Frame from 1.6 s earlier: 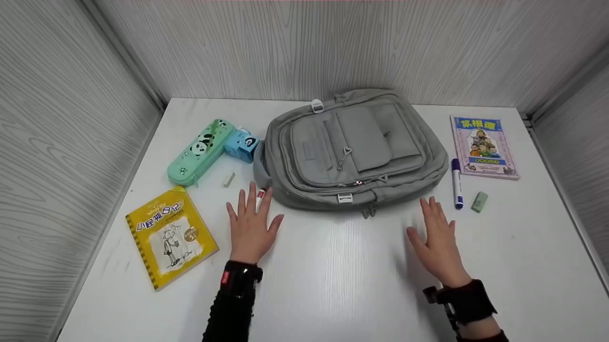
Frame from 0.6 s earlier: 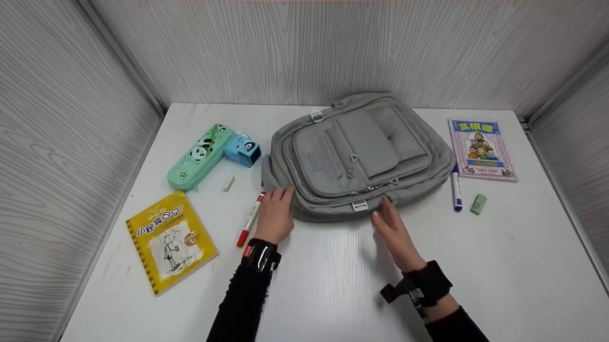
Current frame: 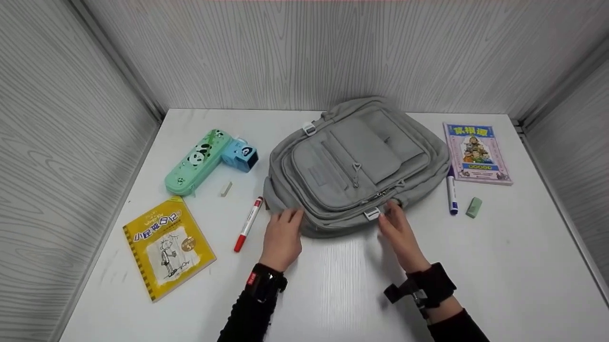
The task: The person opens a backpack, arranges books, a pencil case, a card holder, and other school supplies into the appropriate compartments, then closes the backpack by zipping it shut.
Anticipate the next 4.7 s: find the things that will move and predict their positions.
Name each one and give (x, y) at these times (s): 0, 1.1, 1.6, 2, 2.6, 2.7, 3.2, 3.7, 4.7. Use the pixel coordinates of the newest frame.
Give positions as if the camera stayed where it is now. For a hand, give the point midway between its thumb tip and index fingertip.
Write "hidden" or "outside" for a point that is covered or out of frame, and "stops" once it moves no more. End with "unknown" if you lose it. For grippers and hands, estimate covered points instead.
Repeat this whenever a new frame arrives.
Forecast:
gray backpack: (356, 166) (351, 182) stops
left hand: (296, 215) (355, 254) (368, 260) (371, 262) (336, 238) stops
right hand: (379, 204) (406, 186) (410, 181) (419, 179) (411, 191) (412, 193) (415, 209) (405, 238) (344, 258)

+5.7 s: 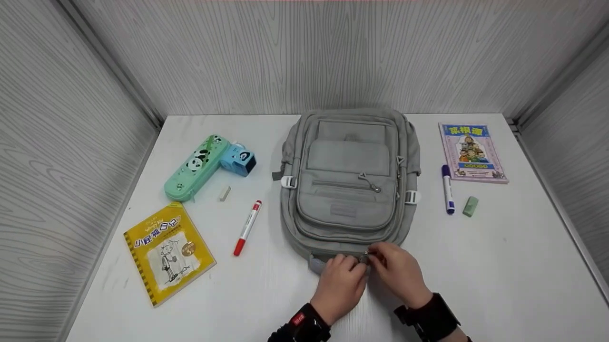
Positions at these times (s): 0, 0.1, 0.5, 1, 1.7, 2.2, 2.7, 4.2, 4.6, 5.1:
left hand: (361, 268) (359, 267) (342, 257) (302, 245) (276, 222) (270, 197) (264, 185) (153, 273) (164, 277) (159, 273)
right hand: (365, 249) (365, 249) (366, 254) (367, 255) (384, 256) (387, 258) (386, 259) (382, 249) stops

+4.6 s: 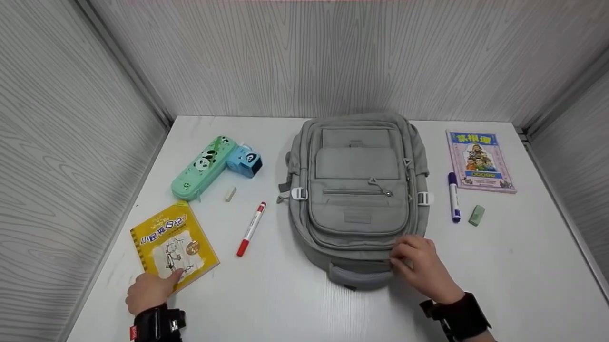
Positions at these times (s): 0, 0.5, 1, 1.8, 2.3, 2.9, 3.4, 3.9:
gray backpack: (358, 193) (357, 194) (356, 189) (353, 176) (356, 176) (361, 174) stops
yellow book: (174, 247) (174, 248) (172, 250) (316, 272) (366, 214) (371, 204) hidden hidden
left hand: (168, 275) (164, 271) (147, 267) (277, 254) (338, 213) (341, 201) (336, 183) unknown
right hand: (386, 256) (388, 253) (397, 215) (405, 156) (407, 158) (416, 165) (410, 170) (408, 172)

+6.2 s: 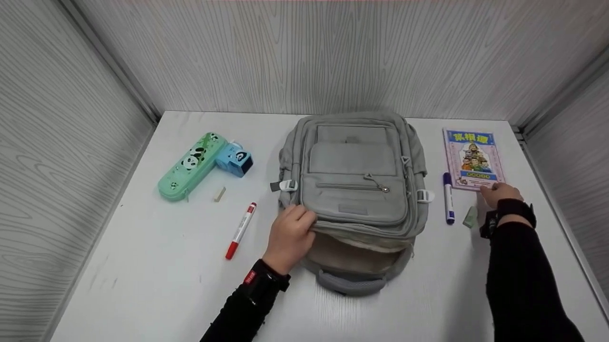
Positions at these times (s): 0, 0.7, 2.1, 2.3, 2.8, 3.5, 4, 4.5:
pink and blue book: (474, 160) (479, 163) (478, 167) (478, 168) (489, 153) (454, 205) (378, 287) (367, 220)
left hand: (304, 220) (305, 221) (305, 222) (305, 222) (311, 221) (311, 193) (310, 172) (311, 168)
right hand: (484, 184) (490, 185) (495, 188) (493, 189) (503, 165) (497, 217) (425, 261) (398, 224)

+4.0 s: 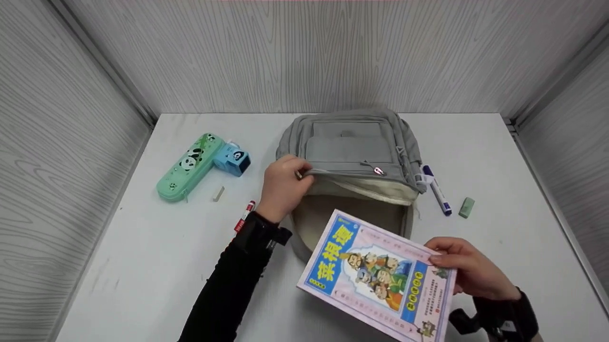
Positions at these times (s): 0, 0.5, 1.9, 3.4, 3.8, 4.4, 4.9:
pink and blue book: (378, 277) (365, 213) hidden hidden hidden hidden hidden
left hand: (308, 168) (309, 164) (306, 201) (281, 170) (285, 171) (296, 193) (311, 219)
right hand: (422, 250) (395, 216) (410, 204) (357, 255) (361, 259) (410, 230) (420, 195)

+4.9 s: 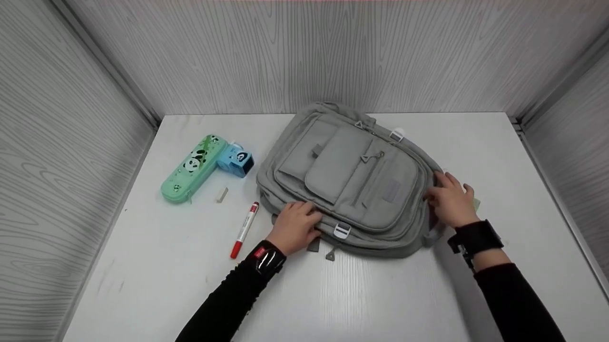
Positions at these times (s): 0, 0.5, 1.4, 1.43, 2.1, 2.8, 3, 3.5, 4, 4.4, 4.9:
left hand: (315, 220) (321, 226) (323, 221) (323, 221) (317, 219) (306, 212) (304, 210) (320, 215) (393, 244) (393, 241) (380, 254)
right hand: (425, 196) (410, 190) (349, 254) (350, 254) (384, 251) (423, 241) (434, 236) (434, 236) (425, 233) stops

